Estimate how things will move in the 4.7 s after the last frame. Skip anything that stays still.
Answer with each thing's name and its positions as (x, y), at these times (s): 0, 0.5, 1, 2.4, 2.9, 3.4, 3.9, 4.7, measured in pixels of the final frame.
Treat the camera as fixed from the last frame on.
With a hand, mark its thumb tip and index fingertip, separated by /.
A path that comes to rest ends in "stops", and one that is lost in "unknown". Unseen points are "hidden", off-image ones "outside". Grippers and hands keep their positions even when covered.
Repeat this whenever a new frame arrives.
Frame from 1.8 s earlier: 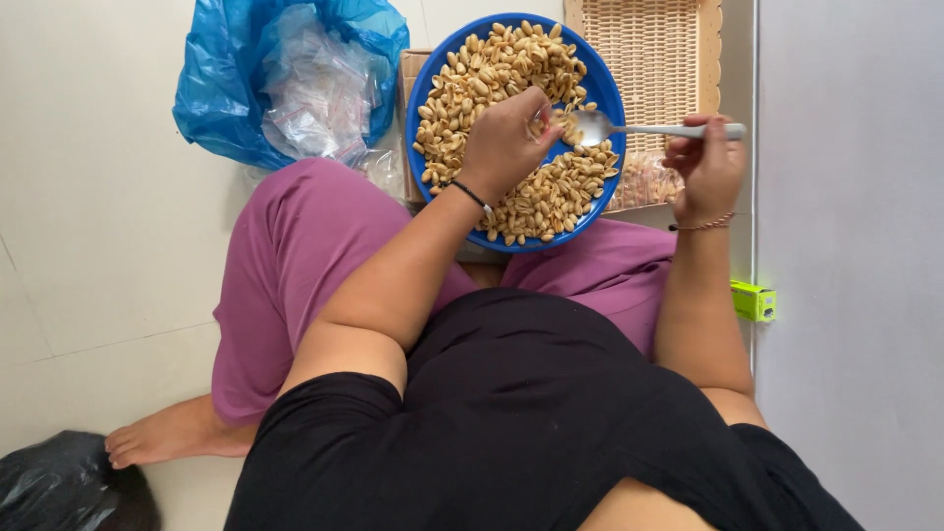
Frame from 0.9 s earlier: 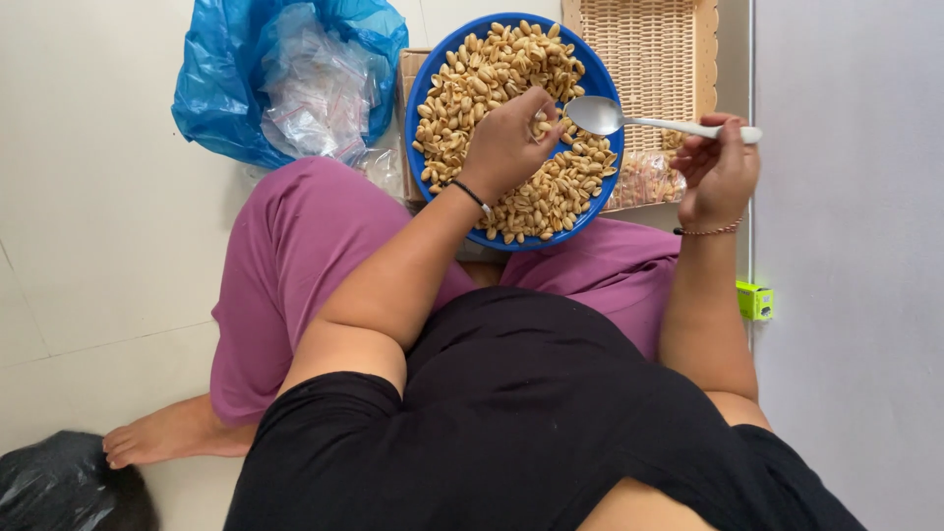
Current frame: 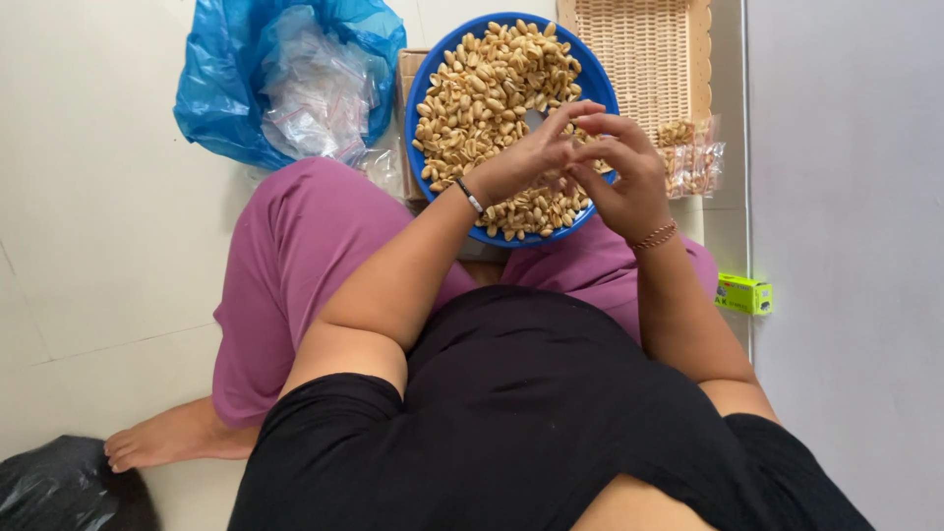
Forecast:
left hand: (571, 147)/(597, 106) (592, 169)/(594, 146) (589, 162)/(593, 139) (568, 158)/(576, 153) (572, 170)/(578, 155) (561, 170)/(571, 161) (568, 153)/(567, 168) (578, 182)/(588, 152)
right hand: (567, 165)/(573, 158) (591, 150)/(598, 148) (590, 155)/(597, 151) (589, 156)/(584, 140) (577, 166)/(581, 160) (573, 167)/(578, 165) (581, 166)/(581, 153) (601, 154)/(598, 152)

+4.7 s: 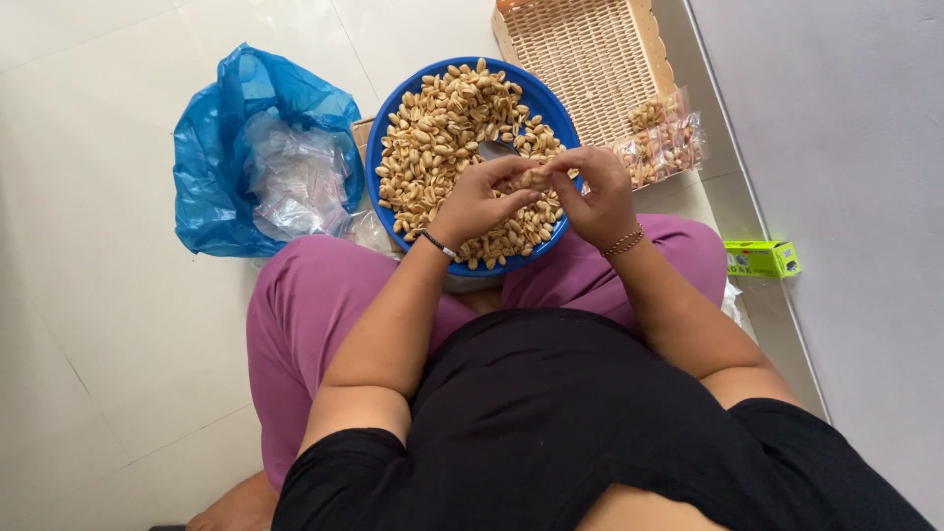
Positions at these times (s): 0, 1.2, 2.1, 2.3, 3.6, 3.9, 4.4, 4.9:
small clear packet of peanuts: (531, 178) (525, 181) (526, 181) (525, 180) (547, 188) (550, 188) (547, 180) (545, 176)
left hand: (538, 199)/(541, 169) (537, 207)/(533, 179) (538, 204)/(539, 174) (537, 202)/(540, 178) (564, 207)/(560, 187) (568, 213)/(563, 174) (558, 201)/(555, 179) (558, 197)/(552, 172)
right hand: (549, 170)/(545, 169) (537, 184)/(544, 175) (538, 178)/(542, 177) (540, 179)/(542, 177) (560, 189)/(565, 182) (566, 181)/(570, 181) (568, 173)/(571, 172) (568, 170)/(561, 159)

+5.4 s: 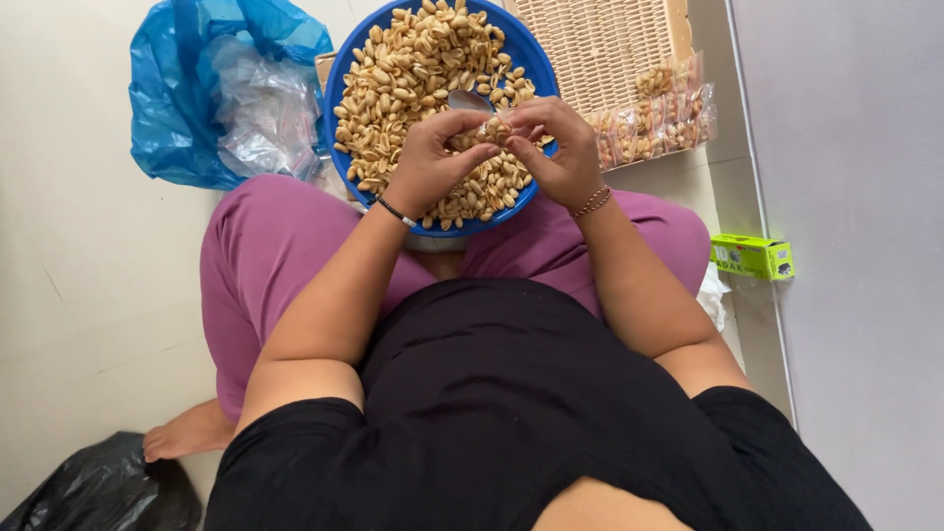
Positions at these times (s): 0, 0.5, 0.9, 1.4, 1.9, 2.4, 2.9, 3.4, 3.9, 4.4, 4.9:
small clear packet of peanuts: (487, 133) (482, 136) (491, 135) (489, 148) (514, 120) (671, 90) (669, 101) (668, 95) stops
left hand: (494, 153)/(492, 124) (497, 154)/(493, 121) (496, 151)/(496, 128) (476, 143)/(493, 111) (508, 161)/(502, 108) (314, 70)/(308, 57) (352, 68)/(335, 48) (349, 76)/(337, 54) (339, 82)/(351, 64) (344, 83)/(355, 65) (349, 85)/(361, 69)
right hand: (509, 142)/(513, 126) (500, 137)/(506, 128) (499, 138)/(505, 135) (500, 143)/(499, 132) (528, 122)/(537, 84) (673, 86)/(679, 77) (675, 96)/(681, 80) (675, 91)/(681, 77) (678, 89)/(673, 85) (663, 95)/(668, 82) (658, 93)/(669, 79)

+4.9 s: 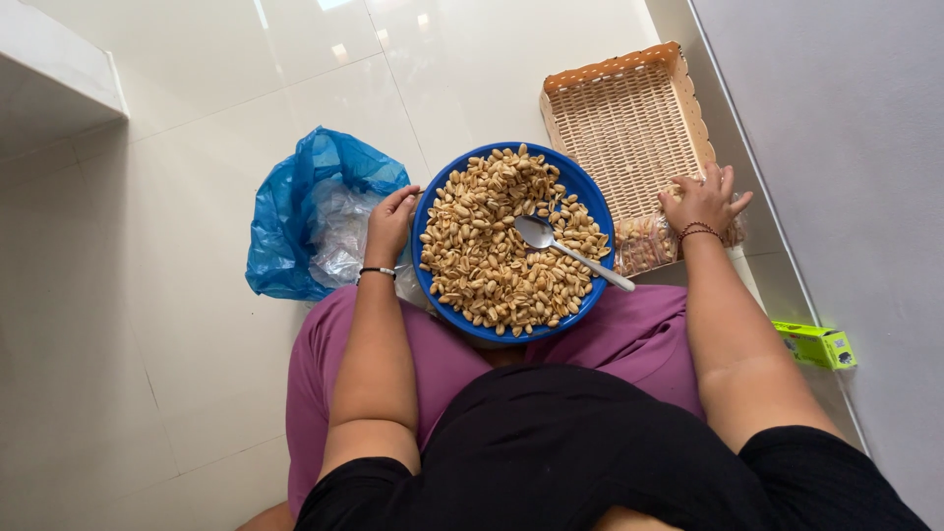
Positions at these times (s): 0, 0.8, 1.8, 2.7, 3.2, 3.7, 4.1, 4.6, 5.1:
small clear packet of peanuts: (673, 192) (675, 194) (658, 208) stops
small clear plastic pouch: hidden hidden hidden (319, 220) (318, 221) (315, 221) (363, 199) (477, 225) (483, 225)
left hand: (411, 201)/(421, 189) (411, 199)/(412, 185) (350, 225)/(352, 230) (305, 213)/(301, 218) (302, 214)/(299, 220) (298, 213)/(297, 219) (365, 192)/(359, 198) (488, 236)/(480, 234) (481, 234)/(481, 228)
right hand: (666, 194)/(673, 183) (662, 194)/(671, 179) (704, 165)/(716, 151) unknown

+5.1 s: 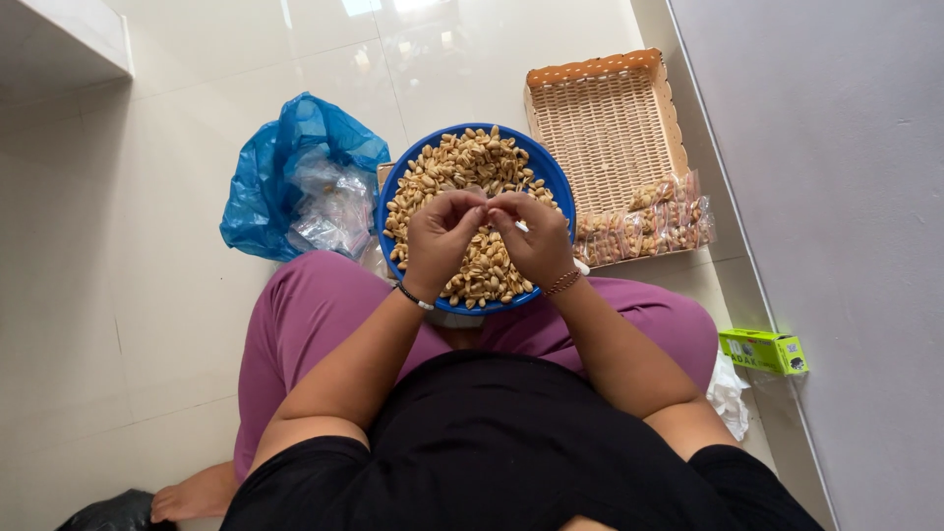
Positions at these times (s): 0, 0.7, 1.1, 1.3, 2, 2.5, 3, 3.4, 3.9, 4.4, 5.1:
metal spoon: (522, 226) (522, 226) (522, 226) (522, 226) (522, 226) (522, 226) (522, 226) (522, 226) (528, 233) (522, 223) (545, 203)
small clear plastic pouch: (484, 199) (475, 204) (475, 209) (475, 209) (471, 231) (473, 237) (470, 233) (455, 226) (443, 217) stops
left hand: (481, 208)/(481, 202) (471, 218)/(474, 213) (470, 222)/(479, 209) (469, 222)/(476, 209) (481, 231)/(488, 212) (485, 237)/(482, 218) (478, 236)/(476, 223) (483, 214)/(463, 219) (472, 204)/(450, 212) stops
right hand: (491, 213)/(488, 205) (494, 211)/(481, 214) (488, 219)/(476, 211) (491, 227)/(475, 217) (496, 223)/(481, 219) (487, 237)/(478, 236) (478, 233)/(479, 228) (550, 238)/(564, 231) (573, 262)/(593, 250) (582, 241)/(581, 228) (630, 162)/(606, 183)

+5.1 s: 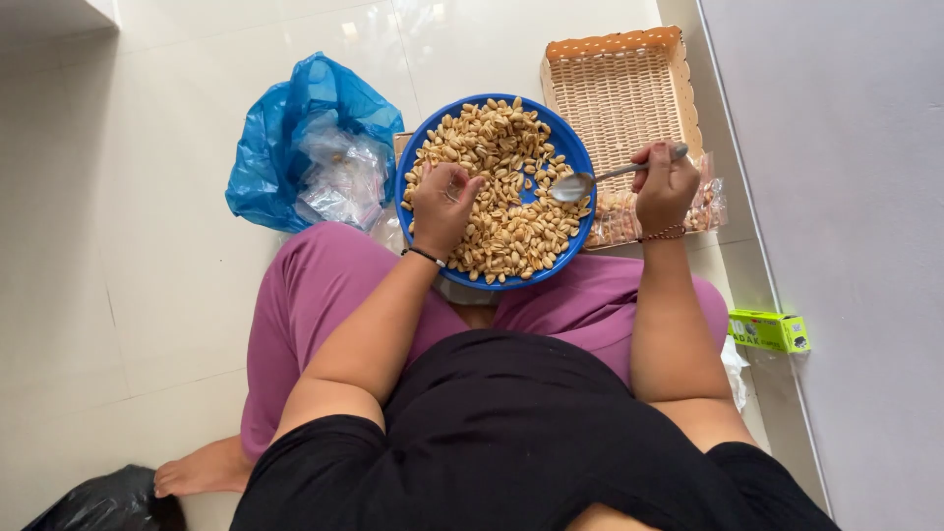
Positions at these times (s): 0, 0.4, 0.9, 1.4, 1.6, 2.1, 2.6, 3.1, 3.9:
metal spoon: (611, 174) (541, 185) (581, 178) (527, 182) (506, 183) (511, 180) (478, 197) (482, 193) (529, 198)
small clear plastic pouch: (453, 190) (471, 193) (456, 196) (470, 199) (475, 199) (475, 198) (474, 203) (466, 200) (466, 201)
left hand: (485, 177)/(466, 185) (497, 187)/(481, 192) (483, 185)/(466, 190) (464, 196)/(465, 195) (467, 200)/(469, 188) (466, 196)/(470, 184) (481, 200)/(476, 188) (481, 199)/(477, 191) (487, 194)/(476, 192)
right hand: (656, 139)/(629, 160) (579, 159)/(558, 170) (652, 155)/(629, 163) (598, 152)/(575, 164) (565, 154)/(550, 166) (568, 155)/(559, 168) (528, 190)/(518, 195) (549, 192)/(528, 197) (571, 179)/(551, 191)

